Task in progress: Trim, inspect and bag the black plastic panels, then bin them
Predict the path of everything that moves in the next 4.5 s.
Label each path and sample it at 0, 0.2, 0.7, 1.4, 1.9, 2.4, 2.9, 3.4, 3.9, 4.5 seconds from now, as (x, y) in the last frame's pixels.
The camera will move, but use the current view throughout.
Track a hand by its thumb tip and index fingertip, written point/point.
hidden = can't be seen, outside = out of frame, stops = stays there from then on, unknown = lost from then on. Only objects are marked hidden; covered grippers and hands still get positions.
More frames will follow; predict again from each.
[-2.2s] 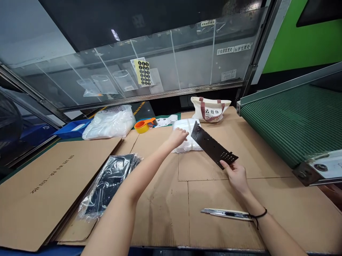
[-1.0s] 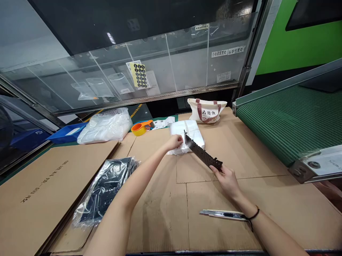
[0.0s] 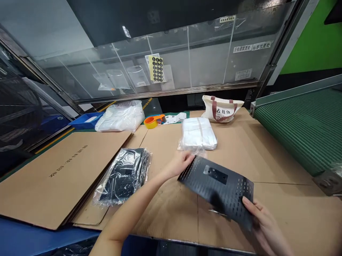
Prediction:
black perforated plastic panel: (217, 186) (222, 187) (214, 184) (210, 180) (204, 183) (186, 183) (213, 172) (180, 168) (159, 169) (161, 168)
clear plastic bag: (192, 153) (196, 153) (190, 160) (196, 161) (193, 171) (183, 179) (214, 171) (182, 171) (160, 171) (161, 170)
left hand: (193, 155)/(187, 162) (194, 162)/(194, 165) (198, 167)/(193, 171) (203, 179)/(199, 186) (206, 187)/(201, 193) (210, 202)/(205, 209) (215, 244)/(205, 220) (177, 194)/(176, 179) (155, 186)/(149, 176) (155, 190)/(157, 182)
right hand: (242, 198)/(235, 196) (231, 206)/(228, 205) (218, 212)/(217, 211) (216, 209)/(217, 214) (212, 211)/(210, 212) (202, 210)/(204, 216) (209, 198)/(204, 185) (199, 206)/(184, 194) (212, 209)/(204, 209) (209, 208)/(203, 209)

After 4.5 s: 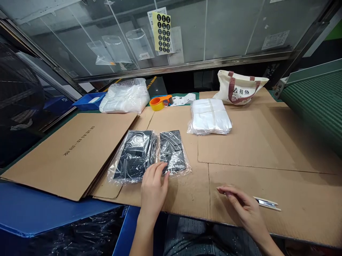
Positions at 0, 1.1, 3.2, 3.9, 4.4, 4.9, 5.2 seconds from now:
black perforated plastic panel: hidden hidden outside outside outside outside (243, 135)
silver utility knife: (263, 203) (235, 187) (239, 185) stops
left hand: (167, 171)/(168, 164) (160, 174)/(166, 175) unknown
right hand: (226, 192)/(218, 191) (236, 189)/(235, 187) (297, 159)/(288, 154) outside outside outside (263, 142)/(259, 146)

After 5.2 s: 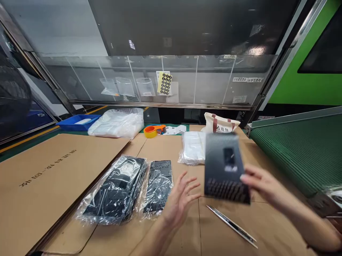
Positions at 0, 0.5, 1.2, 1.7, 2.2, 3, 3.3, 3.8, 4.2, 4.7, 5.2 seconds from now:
black perforated plastic panel: (226, 168) (198, 215) (196, 212) (194, 212) (194, 213) (192, 215) (192, 216) (192, 217) (195, 209) (201, 173) (204, 175)
silver utility knife: (232, 225) (227, 217) (212, 178) (212, 179) (212, 177) (212, 179) (211, 180) (212, 179) (219, 194) (218, 211) (219, 210)
left hand: (184, 180)/(188, 172) (199, 184)/(200, 193) (198, 185)/(197, 194) (197, 182)/(198, 195) (197, 186)/(198, 195) (197, 190)/(198, 196) (197, 188)/(199, 196) (198, 189)/(199, 196) (198, 185)/(199, 193) (186, 177)/(185, 169) (192, 181)/(189, 172)
right hand: (242, 174)/(240, 178) (227, 217)/(231, 221) (212, 179)/(210, 177) (210, 180)/(210, 177) (210, 179)/(212, 178) (211, 180)/(213, 178) (211, 182)/(212, 180) (211, 182)/(213, 180) (215, 196)/(208, 192) (215, 212)/(212, 209) (226, 174)/(222, 173)

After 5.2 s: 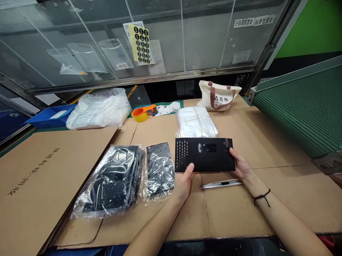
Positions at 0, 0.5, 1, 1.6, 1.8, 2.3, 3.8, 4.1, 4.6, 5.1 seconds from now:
black perforated plastic panel: (205, 155) (215, 154) (217, 154) (206, 155) (209, 157) (213, 153) (251, 130) (249, 132) (243, 135) (234, 140)
left hand: (192, 162)/(187, 153) (193, 164)/(185, 149) (193, 168)/(187, 149) (183, 161)/(177, 151) (186, 163)/(178, 152) (192, 165)/(175, 150) (207, 172)/(212, 170) (195, 141)/(196, 140) (189, 136)/(190, 138) (193, 133)/(191, 133)
right hand: (228, 149)/(223, 148) (238, 145)/(231, 147) (245, 143)/(228, 147) (224, 156)/(221, 152) (225, 156)/(224, 144) (229, 155)/(242, 136) (255, 145)/(254, 145) (253, 148)/(252, 147) (248, 152)/(246, 147) (241, 156)/(239, 153)

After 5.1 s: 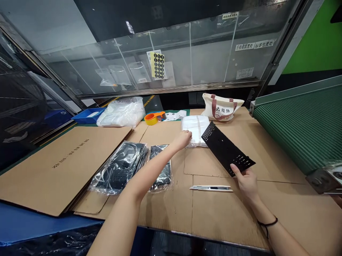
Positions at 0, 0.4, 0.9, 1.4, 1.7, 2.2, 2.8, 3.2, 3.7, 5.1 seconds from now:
black perforated plastic panel: (227, 149) (226, 150) (220, 150) (220, 150) (220, 150) (220, 150) (216, 151) (215, 151) (221, 148) (212, 190)
clear plastic bag: hidden hidden hidden hidden hidden hidden (192, 136) (192, 135) (192, 132) (197, 155)
left hand: (192, 139)/(190, 138) (190, 137)/(190, 139) (194, 138)/(192, 137) (192, 141)/(193, 139) (190, 137)/(191, 137) (194, 135)/(190, 136) (198, 135)/(195, 136) (194, 127)/(193, 129) (188, 127)/(187, 127) (202, 160)/(202, 152)
right hand: (230, 164)/(231, 162) (230, 164)/(230, 161) (224, 167)/(223, 164) (225, 167)/(224, 168) (224, 167)/(224, 168) (224, 166)/(223, 165) (222, 168)/(219, 166) (222, 167)/(218, 163) (226, 164)/(224, 164) (216, 208)/(213, 204)

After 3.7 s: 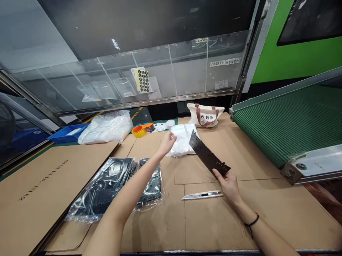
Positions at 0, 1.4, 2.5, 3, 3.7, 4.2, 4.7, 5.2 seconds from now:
black perforated plastic panel: (208, 154) (202, 197) (218, 178) (205, 175) (187, 170) (189, 172) (200, 172) (188, 174)
clear plastic bag: (181, 142) (186, 164) (217, 175) (205, 173) (189, 172) (191, 174) (203, 176) (189, 180)
left hand: (176, 137)/(174, 137) (190, 168)/(190, 160) (213, 206)/(218, 189) (200, 210)/(205, 190) (190, 217)/(189, 216) (197, 225)/(198, 247) (173, 192)/(171, 173) (178, 185)/(180, 179)
right hand: (214, 169)/(212, 169) (208, 216)/(206, 212) (213, 206)/(212, 202) unknown

